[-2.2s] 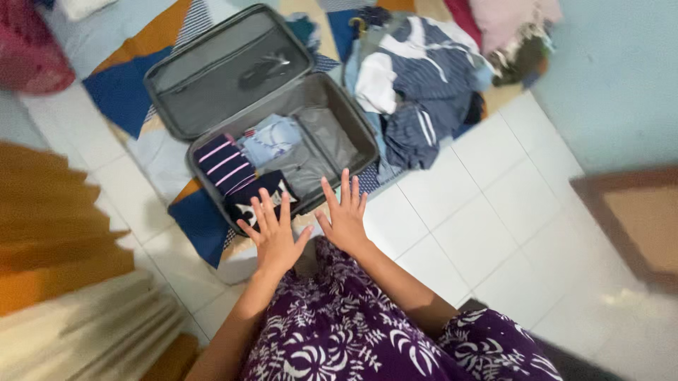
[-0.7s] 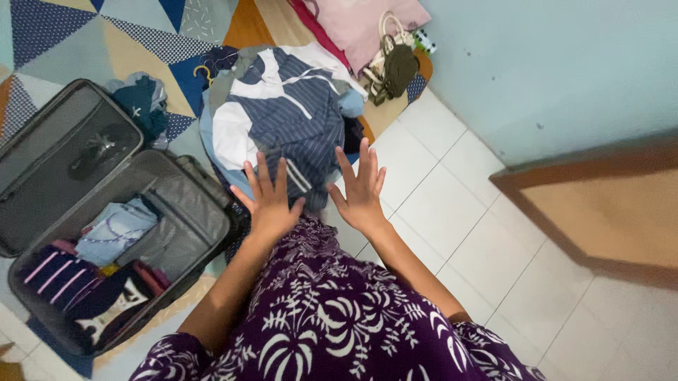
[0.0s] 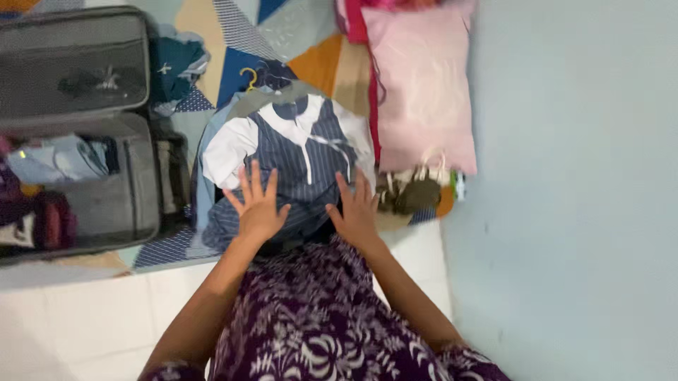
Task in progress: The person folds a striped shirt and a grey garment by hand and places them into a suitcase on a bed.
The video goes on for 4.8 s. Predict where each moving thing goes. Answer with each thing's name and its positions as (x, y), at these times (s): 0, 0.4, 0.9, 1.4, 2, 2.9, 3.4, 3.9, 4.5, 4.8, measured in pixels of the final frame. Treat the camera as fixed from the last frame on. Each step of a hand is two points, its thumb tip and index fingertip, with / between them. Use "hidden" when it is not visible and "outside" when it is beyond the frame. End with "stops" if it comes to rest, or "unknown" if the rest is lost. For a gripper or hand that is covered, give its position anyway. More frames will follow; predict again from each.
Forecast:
blue striped shirt with white collar and sleeves: (291, 164) (291, 164) (300, 168) (303, 174) (317, 203) (334, 376) (292, 361) (270, 360) (285, 364) (291, 360)
thin wire hanger: hidden hidden hidden hidden (334, 176) outside outside outside outside outside
left hand: (289, 208)/(273, 171) (303, 166)/(287, 149) (294, 138)/(293, 121) (304, 171)/(300, 166) (291, 187)/(287, 171) outside outside outside outside outside
right hand: (326, 205)/(337, 175) (331, 158)/(335, 138) (312, 111)/(313, 97) (319, 140)/(314, 141) (356, 165)/(351, 160) outside outside outside outside (290, 371)/outside

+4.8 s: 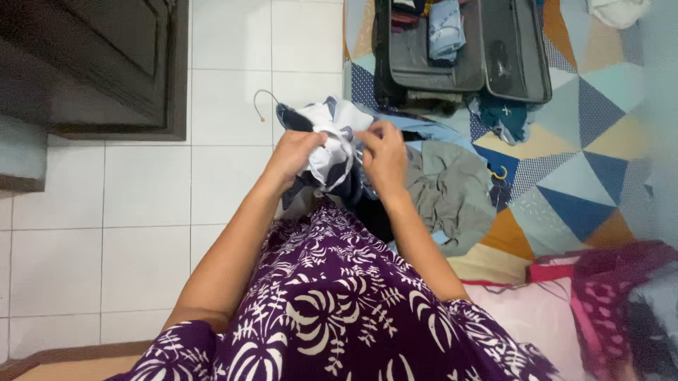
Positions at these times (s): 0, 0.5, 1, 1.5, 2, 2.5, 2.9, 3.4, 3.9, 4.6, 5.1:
blue striped shirt with white collar and sleeves: (334, 153) (335, 172) (335, 186) (335, 200) (329, 216) (337, 190) (324, 151) (237, 40) outside outside outside
thin wire hanger: (291, 119) (294, 145) (285, 163) (299, 163) (320, 162) (345, 161) (332, 126) (248, 12) outside outside outside
left hand: (322, 137)/(327, 149) (329, 177)/(326, 182) (328, 187)/(328, 194) (332, 196)/(333, 199) (317, 216)/(313, 213) (273, 162)/(269, 135) (245, 117)/(244, 85) outside outside outside outside
right hand: (365, 143)/(355, 131) (336, 185)/(334, 189) (333, 196)/(332, 200) (357, 204)/(364, 204) (331, 196)/(325, 187) (368, 171)/(358, 161) (373, 131)/(360, 132) outside outside outside outside

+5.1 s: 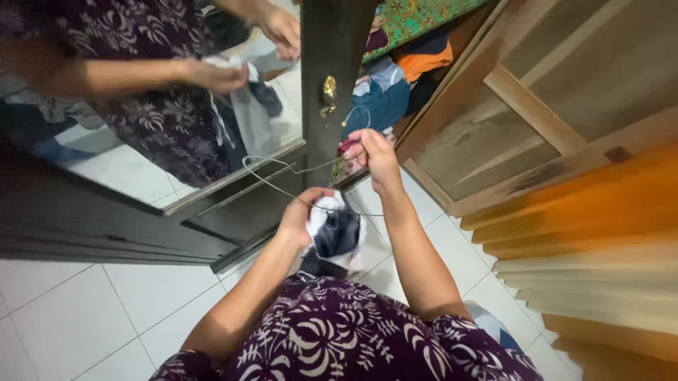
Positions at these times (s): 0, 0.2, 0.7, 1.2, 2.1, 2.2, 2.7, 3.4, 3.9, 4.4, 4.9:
blue striped shirt with white collar and sleeves: (337, 231) (321, 201) (328, 209) (346, 216) (302, 370) outside outside outside outside outside outside
thin wire hanger: (323, 185) (320, 164) (315, 165) (305, 136) (305, 136) (305, 136) hidden hidden hidden hidden hidden
left hand: (322, 188)/(331, 191) (303, 172)/(314, 174) (307, 193)/(297, 188) (322, 207)/(311, 206) outside outside outside outside outside outside outside
right hand: (366, 129)/(353, 134) (364, 116)/(351, 122) (331, 118)/(322, 127) (343, 150)/(343, 132) outside/(276, 370) outside outside outside outside outside outside

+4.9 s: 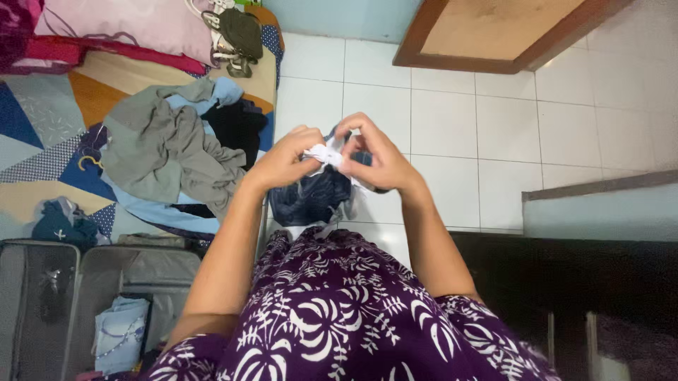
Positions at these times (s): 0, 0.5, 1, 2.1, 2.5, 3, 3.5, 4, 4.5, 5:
blue striped shirt with white collar and sleeves: (315, 185) (331, 162) (350, 174) (325, 127) (359, 101) (358, 78) (346, 96) (382, 97) (331, 147) (305, 137)
left hand: (322, 163)/(321, 154) (312, 147)/(295, 135) (355, 148)/(360, 147) (303, 133)/(308, 109) (317, 98)/(303, 61) (331, 67)/(338, 47) (271, 67)/(261, 72) (342, 146)/(356, 152) (330, 108)/(350, 109) (254, 112)/(263, 120)
right hand: (339, 158)/(343, 146) (378, 133)/(383, 123) (370, 117)/(365, 99) (364, 76)/(366, 65) (417, 58)/(420, 51) (421, 39)/(420, 27) (376, 56)/(373, 41) (421, 23)/(427, 6) (393, 160)/(383, 160) (347, 115)/(339, 126)

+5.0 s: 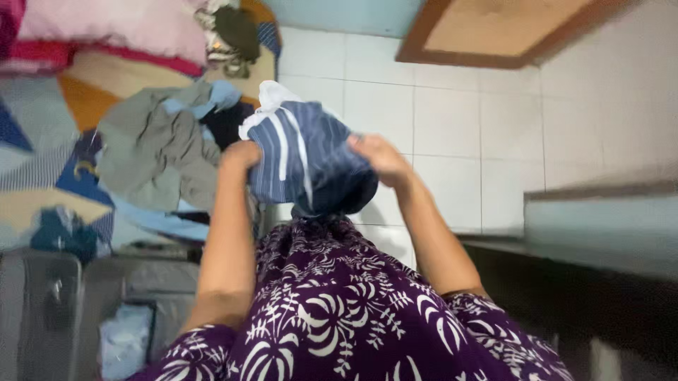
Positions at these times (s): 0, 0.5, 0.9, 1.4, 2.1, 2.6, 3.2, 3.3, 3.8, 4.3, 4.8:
blue striped shirt with white collar and sleeves: (309, 157) (245, 159) (191, 158) (156, 167) (183, 174) (146, 125) (138, 141) (166, 130) (121, 112) (131, 131) (83, 104)
left hand: (255, 129)/(265, 135) (155, 153)/(170, 147) (87, 152)/(115, 136) (34, 200)/(39, 163) (105, 246)/(89, 213) (107, 274)/(85, 245) (164, 210)/(170, 226) (133, 240)/(146, 241) (116, 274)/(113, 276) (123, 288)/(107, 280) (22, 109)/(26, 111)
right hand: (353, 140)/(345, 151) (261, 41)/(255, 52) (207, 131)/(203, 142) (169, 141)/(168, 155) (201, 123)/(220, 128) outside/(62, 9) (93, 34)/(102, 31) (48, 2)/(72, 9) outside outside (10, 59)/outside

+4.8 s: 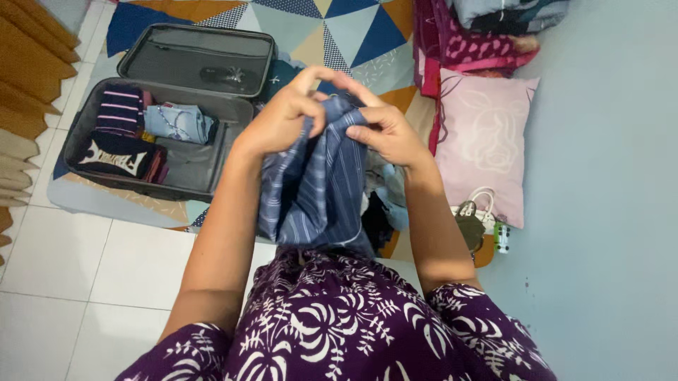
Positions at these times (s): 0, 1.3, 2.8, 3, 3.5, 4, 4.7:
blue striped shirt with white collar and sleeves: (318, 175) (367, 159) (439, 27) (402, 92) (354, 188) (350, 175) (336, 190)
left hand: (315, 130)/(310, 135) (312, 113)/(312, 106) outside (330, 132)/(331, 129) (318, 249)/(319, 245) (336, 169)/(329, 154) (309, 243)/(295, 240)
right hand: (348, 135)/(338, 124) (417, 137)/(416, 132) (512, 41)/(525, 16) (452, 152)/(439, 147) (397, 259)/(395, 254) (374, 166)/(384, 151) (344, 203)/(353, 190)

